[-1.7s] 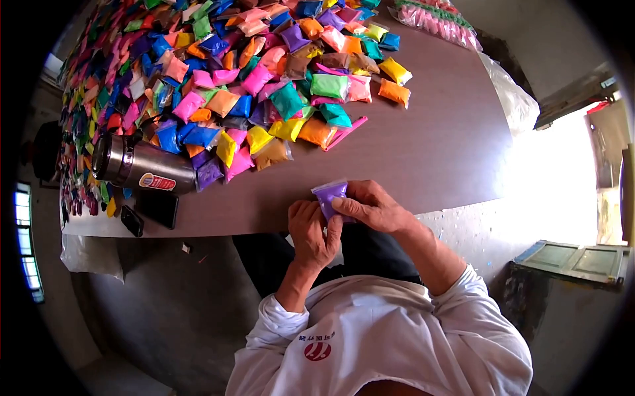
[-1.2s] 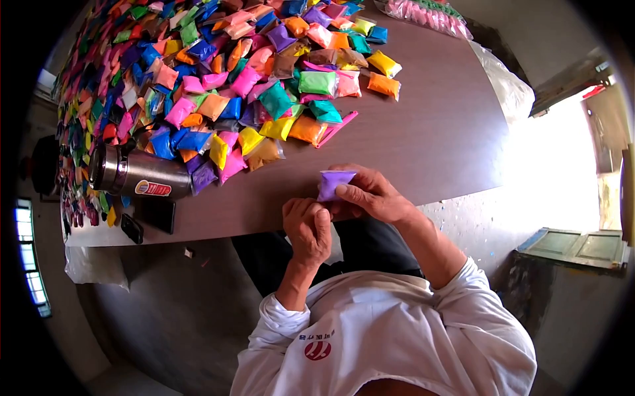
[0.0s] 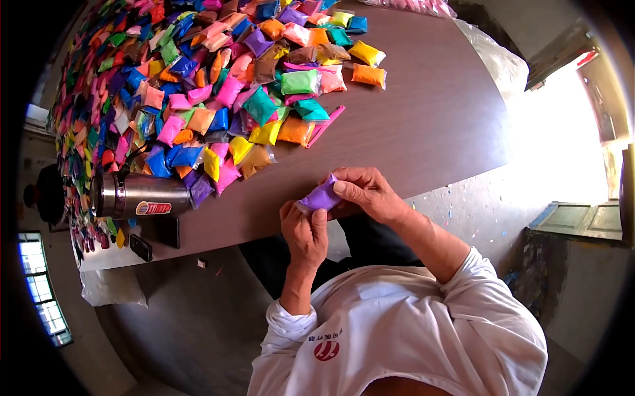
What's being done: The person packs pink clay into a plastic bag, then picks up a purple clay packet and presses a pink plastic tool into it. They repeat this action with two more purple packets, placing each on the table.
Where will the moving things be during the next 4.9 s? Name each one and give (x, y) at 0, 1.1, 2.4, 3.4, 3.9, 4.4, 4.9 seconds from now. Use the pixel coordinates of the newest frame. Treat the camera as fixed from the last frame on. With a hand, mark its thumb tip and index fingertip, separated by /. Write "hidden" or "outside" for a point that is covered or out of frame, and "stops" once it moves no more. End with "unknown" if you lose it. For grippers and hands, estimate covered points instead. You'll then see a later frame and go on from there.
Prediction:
left hand: (326, 209)/(322, 214) (329, 208)/(320, 212) (338, 209)/(326, 215) (343, 214)/(328, 208) (340, 216)/(327, 211) (332, 211)/(324, 215) (332, 208)/(324, 214)
right hand: (336, 186)/(323, 189) (336, 183)/(321, 184) (337, 190)/(328, 187) (329, 191)/(320, 193) (324, 193)/(323, 198) (343, 136)/(341, 135) (335, 111)/(322, 99)

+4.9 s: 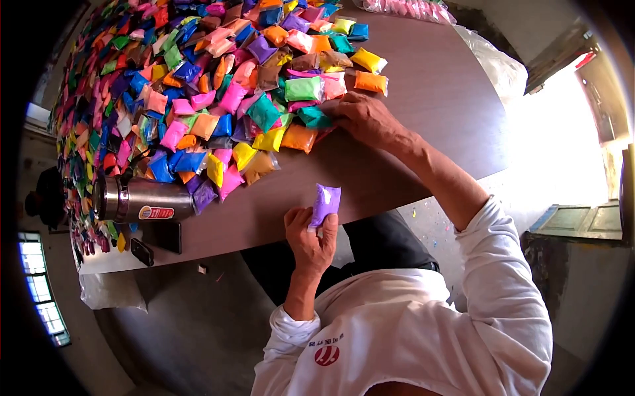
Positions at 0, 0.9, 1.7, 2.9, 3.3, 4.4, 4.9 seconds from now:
purple clay packet: (325, 204) (325, 203) (334, 214) (345, 212) stops
pink plastic clay tool: (325, 133) (383, 158) (372, 179) (351, 210) (353, 193) (348, 191) (344, 197)
left hand: (336, 214)/(328, 220) (336, 212)/(329, 217) (337, 225)/(340, 230) (345, 219)/(362, 238) (349, 219)/(363, 241) (353, 216)/(361, 233) (357, 215)/(362, 231)
right hand: (338, 118)/(325, 106) (405, 159)/(394, 157) (388, 182)/(389, 180) (365, 211)/(366, 208) (365, 197)/(368, 196) (363, 193)/(364, 190) (357, 196)/(360, 193)

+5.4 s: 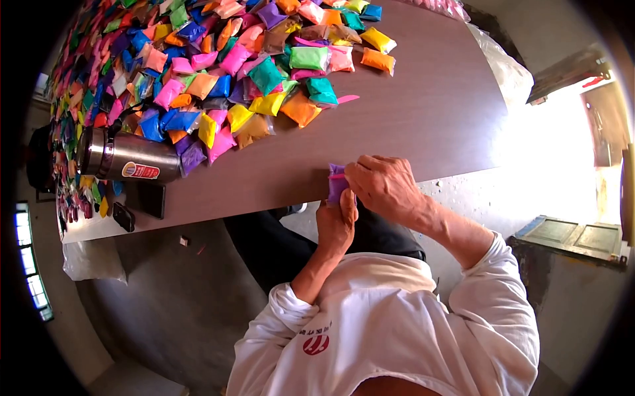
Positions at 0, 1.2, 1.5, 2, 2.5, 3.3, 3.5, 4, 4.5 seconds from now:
pink plastic clay tool: (340, 176) (348, 175) (356, 161) (350, 166) (346, 169) (350, 165) (345, 179) (340, 164) (354, 163)
left hand: (353, 192)/(354, 205) (344, 188)/(345, 220) (343, 190)/(345, 223) (346, 186)/(349, 219) stops
right hand: (358, 182)/(364, 179) (362, 180)/(366, 180) (371, 166)/(371, 165) (363, 169)/(369, 171) (359, 170)/(364, 172) (362, 164)/(366, 167) (357, 178)/(363, 181) (356, 162)/(363, 167) (366, 168)/(366, 162)

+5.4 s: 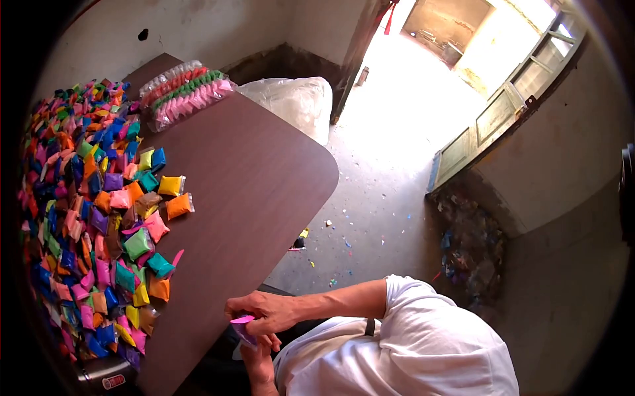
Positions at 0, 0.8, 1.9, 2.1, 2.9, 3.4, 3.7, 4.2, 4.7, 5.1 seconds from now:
purple clay packet: (244, 331) (214, 321) (203, 324) (204, 324) (228, 322) (224, 317) stops
pink plastic clay tool: (241, 320) (202, 301) (206, 289) (208, 292) (218, 309) (219, 301) (218, 319) stops
left hand: (253, 342)/(269, 342) (218, 336)/(240, 341) (204, 325)/(229, 331) (204, 326)/(230, 331) (229, 322)/(254, 328) (227, 318)/(254, 328) (227, 319)/(252, 323) stops
right hand: (249, 329)/(238, 320) (214, 318)/(198, 321) (205, 283)/(217, 293) (210, 293)/(217, 297) (226, 308)/(222, 304) (225, 296)/(223, 294) (222, 313)/(221, 313) stops

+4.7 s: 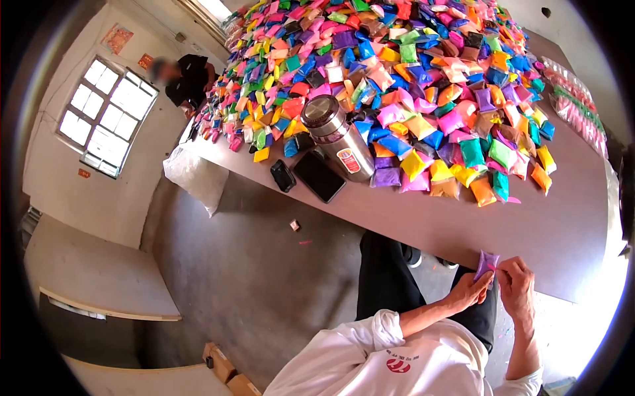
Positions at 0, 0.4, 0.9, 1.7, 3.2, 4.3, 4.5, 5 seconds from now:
pink plastic clay tool: (493, 268) (490, 262) (509, 245) (489, 259) (481, 257) (488, 259) (485, 257) (492, 245)
left hand: (489, 272)/(486, 291) (489, 270)/(487, 290) (488, 268)/(472, 291) (490, 268)/(476, 290) (488, 268)/(475, 290) (489, 266)/(478, 289) stops
right hand: (503, 268)/(504, 267) (499, 265)/(499, 264) (516, 250)/(516, 248) (496, 264)/(500, 263) (492, 257)/(493, 257) (495, 260)/(499, 257) (494, 259)/(497, 257) (502, 248)/(503, 248)

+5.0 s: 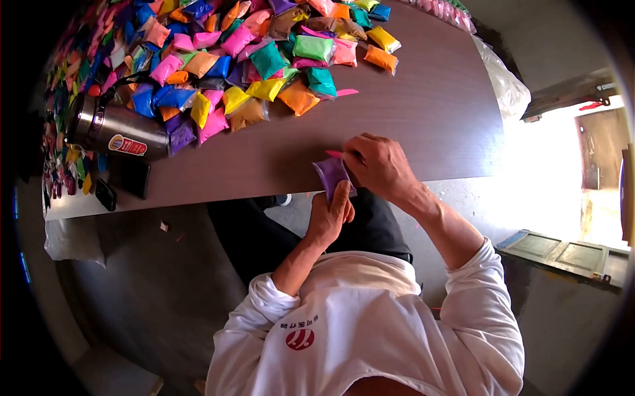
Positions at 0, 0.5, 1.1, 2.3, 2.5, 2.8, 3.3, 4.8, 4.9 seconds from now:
purple clay packet: (333, 176) (331, 175) (325, 177) (330, 174) (330, 172) (327, 172) (331, 172) (323, 175) (319, 176)
pink plastic clay tool: (335, 154) (332, 158) (324, 171) (338, 174) (338, 171) (335, 167) (336, 150) (321, 169) (315, 168)
right hand: (351, 152)/(353, 152) (346, 159)/(349, 157) (341, 172)/(344, 167) (350, 174)/(351, 170) (351, 172)/(354, 168) (345, 167)/(351, 167) (347, 152)/(351, 150) (339, 167)/(344, 163) (331, 167)/(334, 162)

